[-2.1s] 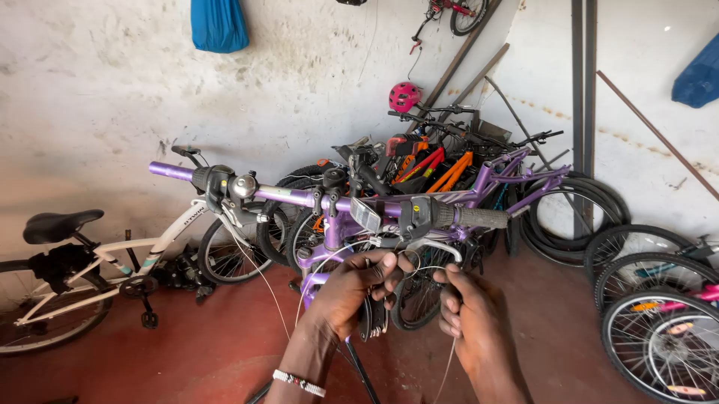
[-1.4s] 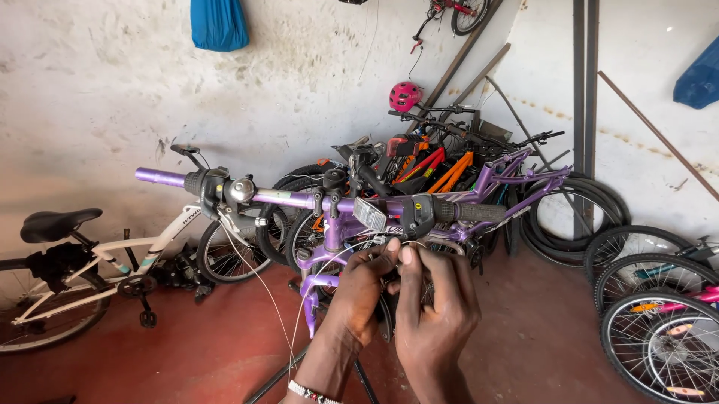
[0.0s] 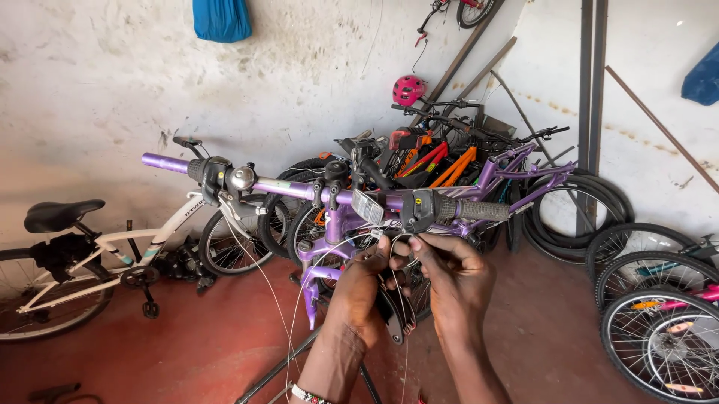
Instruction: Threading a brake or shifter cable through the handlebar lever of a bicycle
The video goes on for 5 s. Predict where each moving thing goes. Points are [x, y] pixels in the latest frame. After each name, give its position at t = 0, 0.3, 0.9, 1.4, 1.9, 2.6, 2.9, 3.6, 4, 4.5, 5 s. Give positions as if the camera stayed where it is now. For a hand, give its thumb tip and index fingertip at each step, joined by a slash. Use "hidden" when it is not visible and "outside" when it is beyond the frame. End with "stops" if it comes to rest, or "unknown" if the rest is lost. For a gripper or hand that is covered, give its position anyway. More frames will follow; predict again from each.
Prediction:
coiled steel shifter cable: [401, 248] [401, 243] [411, 244] [414, 243] [415, 237] [413, 239] [422, 242] [424, 242] [413, 244] [418, 244] [421, 237]
black folding multi-tool: [397, 314] [380, 320] [394, 309] [396, 303] [391, 307] [399, 311] [403, 307] [402, 302] [399, 300] stops
left hand: [390, 251]/[402, 249] [394, 243]/[409, 247] [406, 243]/[417, 242] [402, 240]/[414, 240] [412, 245]/[422, 241] [406, 245]/[418, 240] [402, 237]/[418, 241] [410, 235]/[424, 243] [401, 237]/[415, 242] [407, 249]/[424, 235] [416, 238]/[426, 239]
right hand: [416, 244]/[423, 236] [412, 235]/[416, 230] [424, 241]/[422, 239] [436, 304]/[430, 327] [435, 225]/[422, 222] [406, 247]/[405, 242] [412, 268]/[415, 265] [421, 262]/[422, 260] [430, 250]/[429, 248] [441, 233]/[432, 251] [443, 256]/[414, 252]

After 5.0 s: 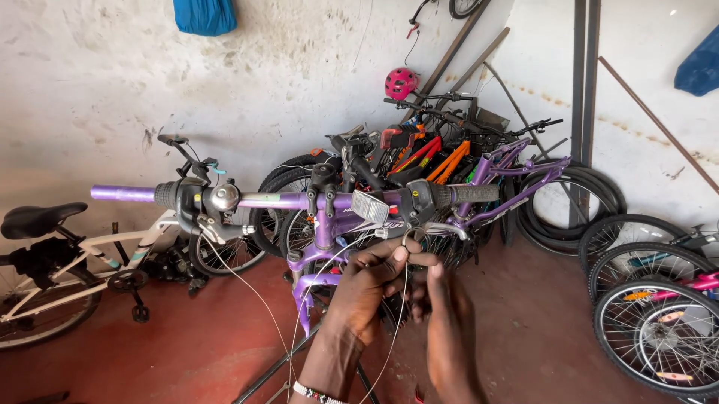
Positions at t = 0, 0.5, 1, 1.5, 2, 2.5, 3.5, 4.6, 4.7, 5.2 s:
black folding multi-tool: [388, 312] [397, 313] [403, 311] [398, 309] [394, 308] [394, 311] [411, 313] [405, 317] [405, 318] [392, 312]
left hand: [408, 250]/[419, 250] [411, 250]/[425, 246] [413, 248]/[430, 240] [410, 244]/[425, 242] [410, 244]/[424, 247] [415, 246]/[427, 238] [413, 244]/[414, 254] [408, 246]/[421, 243] [411, 247]/[422, 247] [417, 259]/[427, 249]
right hand: [437, 267]/[406, 263] [418, 299]/[414, 291] [426, 300]/[418, 290] [424, 314]/[407, 312] [468, 226]/[470, 237] [425, 243]/[421, 229] [435, 263]/[424, 259] [495, 284]/[492, 281] [486, 253]/[492, 263] [409, 259]/[411, 245]

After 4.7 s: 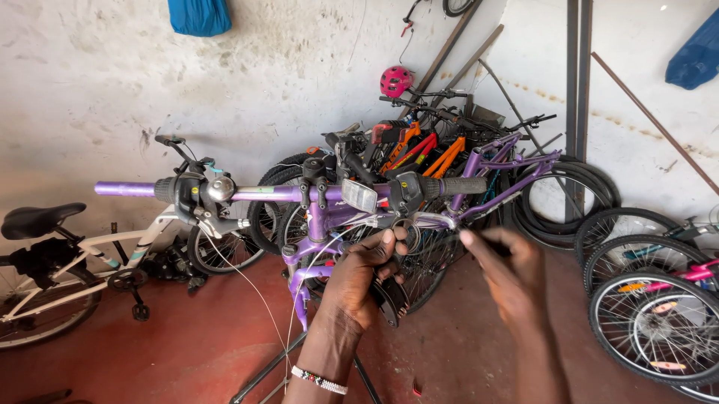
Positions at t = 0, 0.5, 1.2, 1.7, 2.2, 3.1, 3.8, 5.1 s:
right hand: [465, 239]/[472, 249] [388, 243]/[390, 230] [404, 267]/[403, 247] [425, 235]/[414, 236] [414, 226]/[417, 234] [427, 300]/[411, 302] [481, 275]/[477, 257] [457, 233]/[449, 224]

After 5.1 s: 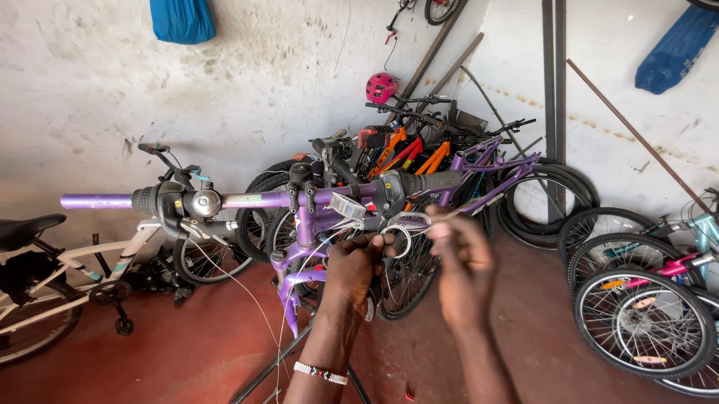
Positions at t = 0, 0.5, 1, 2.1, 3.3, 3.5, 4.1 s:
right hand: [441, 230]/[433, 221] [504, 202]/[489, 208] [414, 264]/[404, 258] [538, 186]/[533, 184] [395, 262]/[396, 255] [412, 249]/[409, 231] [515, 256]/[514, 252]

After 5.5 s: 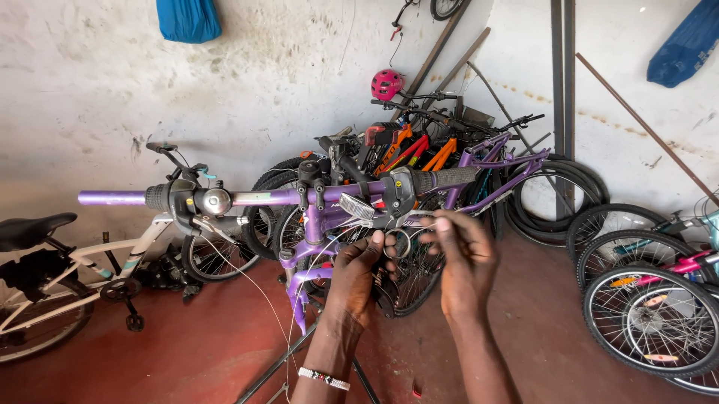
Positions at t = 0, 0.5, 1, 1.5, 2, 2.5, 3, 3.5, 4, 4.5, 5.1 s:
black folding multi-tool: [384, 296] [384, 299] [367, 259] [370, 260] hidden hidden hidden hidden hidden hidden hidden
right hand: [443, 222]/[439, 212] [467, 181]/[463, 163] [420, 201]/[399, 203] [391, 215]/[383, 231] [400, 249]/[401, 238] [390, 287]/[389, 288] [420, 331]/[424, 338] [467, 254]/[464, 254] [420, 238]/[424, 208] [404, 238]/[395, 234] [420, 229]/[427, 207]

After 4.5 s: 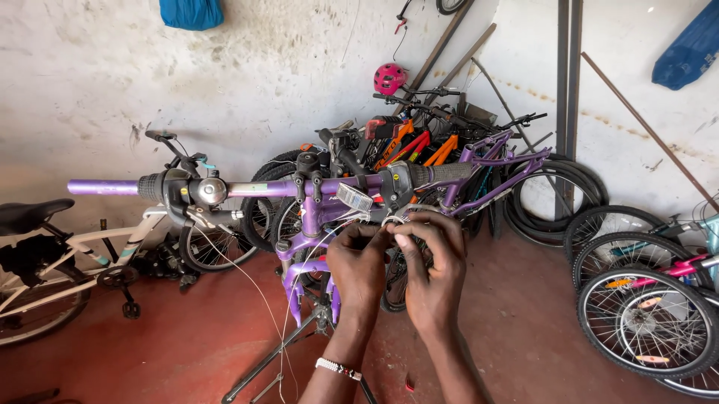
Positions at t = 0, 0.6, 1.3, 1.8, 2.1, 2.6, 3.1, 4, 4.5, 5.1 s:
coiled steel shifter cable: [394, 227] [395, 233] [395, 233] [392, 237] [387, 233] [384, 244] [374, 236] stops
black folding multi-tool: hidden hidden hidden hidden hidden hidden [343, 289] [318, 290] [325, 277] [308, 268]
thin steel brake cable: [295, 279] [295, 279] [295, 279] [295, 279] [295, 279] [295, 279] [337, 297] [340, 285] [337, 276] [413, 280]
left hand: [393, 228]/[390, 235] [387, 228]/[382, 237] [389, 224]/[387, 235] [390, 230]/[378, 231] [385, 230]/[378, 235] [352, 236]/[348, 241] [350, 238]/[349, 238] [323, 224]/[330, 231] [326, 234]/[334, 239] [346, 236]/[348, 239]
right hand: [402, 231]/[393, 227] [419, 223]/[426, 201] [415, 233]/[407, 223] [401, 220]/[396, 219] [391, 232]/[397, 219] [392, 236]/[399, 221] [342, 288]/[329, 277] [326, 322]/[329, 314] [329, 303]/[328, 283] [404, 260]/[389, 259]

